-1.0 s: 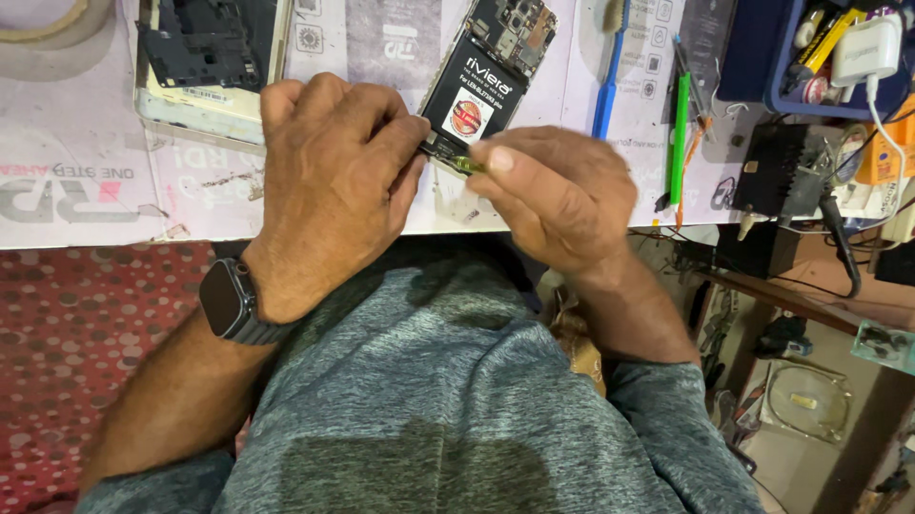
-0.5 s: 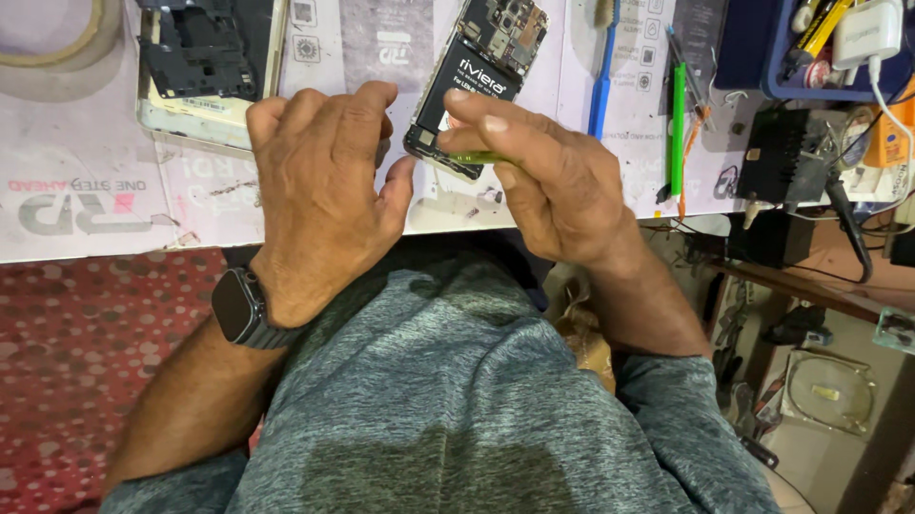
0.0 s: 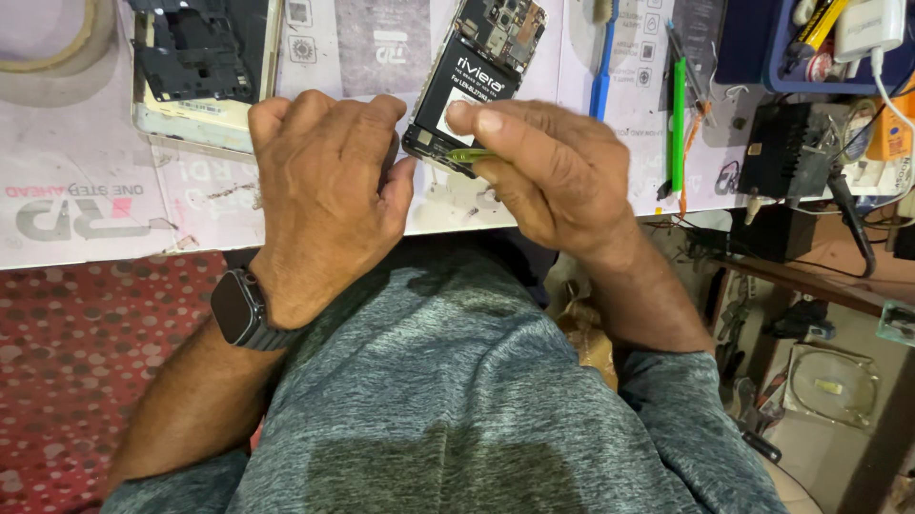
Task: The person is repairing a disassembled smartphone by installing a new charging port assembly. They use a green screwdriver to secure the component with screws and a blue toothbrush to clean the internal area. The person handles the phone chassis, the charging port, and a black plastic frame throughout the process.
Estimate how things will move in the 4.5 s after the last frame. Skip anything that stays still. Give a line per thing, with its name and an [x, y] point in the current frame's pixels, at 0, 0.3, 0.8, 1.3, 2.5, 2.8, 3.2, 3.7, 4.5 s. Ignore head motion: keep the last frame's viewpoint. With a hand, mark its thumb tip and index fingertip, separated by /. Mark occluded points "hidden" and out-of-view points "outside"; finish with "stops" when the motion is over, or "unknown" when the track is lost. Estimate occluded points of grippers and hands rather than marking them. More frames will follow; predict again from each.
yellow-green screwdriver: [466, 156] [466, 155] [467, 151] [467, 154] [462, 150] [470, 145] [478, 138] [568, 126] [670, 112]
left hand: [406, 160]/[395, 112] [407, 162]/[396, 112] [411, 157]/[415, 134] [411, 159]/[415, 130] [414, 158]/[416, 128] [413, 151]/[414, 125] stops
right hand: [470, 168]/[483, 124] [464, 181]/[480, 124] [463, 165]/[477, 109] [463, 163]/[478, 109] [467, 141]/[483, 93] [462, 150]/[477, 114] [463, 128]/[477, 75] [470, 143]/[490, 82] [665, 141]/[688, 141]

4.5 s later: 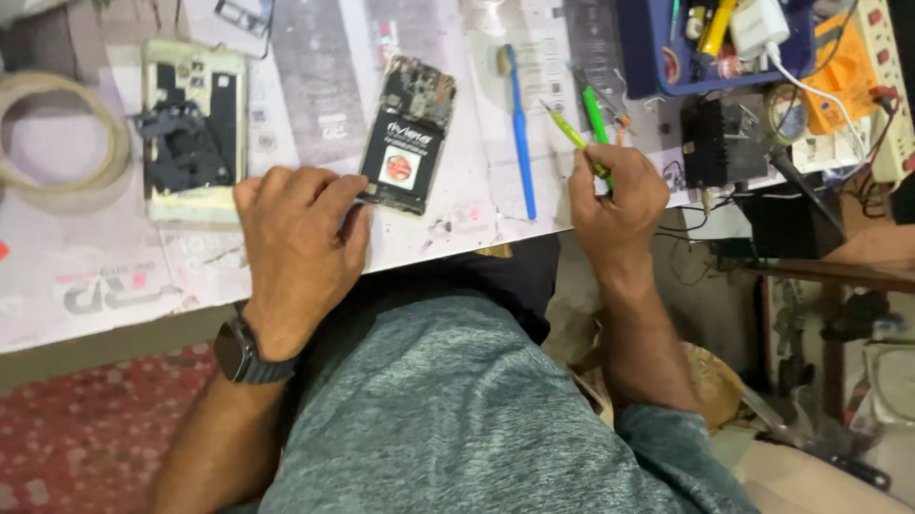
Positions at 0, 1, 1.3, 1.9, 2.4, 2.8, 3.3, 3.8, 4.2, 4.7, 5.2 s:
black plastic phone frame: [180, 146] [178, 145] [179, 145] [356, 156] [412, 181] [463, 158] [455, 149] [428, 177] [361, 164] stops
blue toothbrush: [519, 131] [519, 131] [519, 131] [519, 131] [519, 131] [519, 131] [519, 131] [519, 131] [519, 131] [519, 131] [475, 183]
left hand: [370, 210]/[365, 185] [352, 260]/[319, 280] [350, 258]/[324, 272] [343, 175]/[351, 174] [388, 179]/[390, 189] [386, 167]/[388, 155] [395, 174]/[402, 168] [439, 203]/[429, 115] [382, 176]/[383, 109] [315, 161]/[383, 125] [283, 143]/[390, 134]
right hand: [580, 161]/[592, 156] [219, 172]/[129, 102] [210, 159]/[129, 99] [381, 197]/[366, 182] [432, 228]/[438, 176] [529, 145]/[449, 143] [516, 138]/[434, 144] [479, 149]/[415, 182] [554, 127]/[562, 125] [512, 146]/[531, 136] [507, 187]/[499, 166]

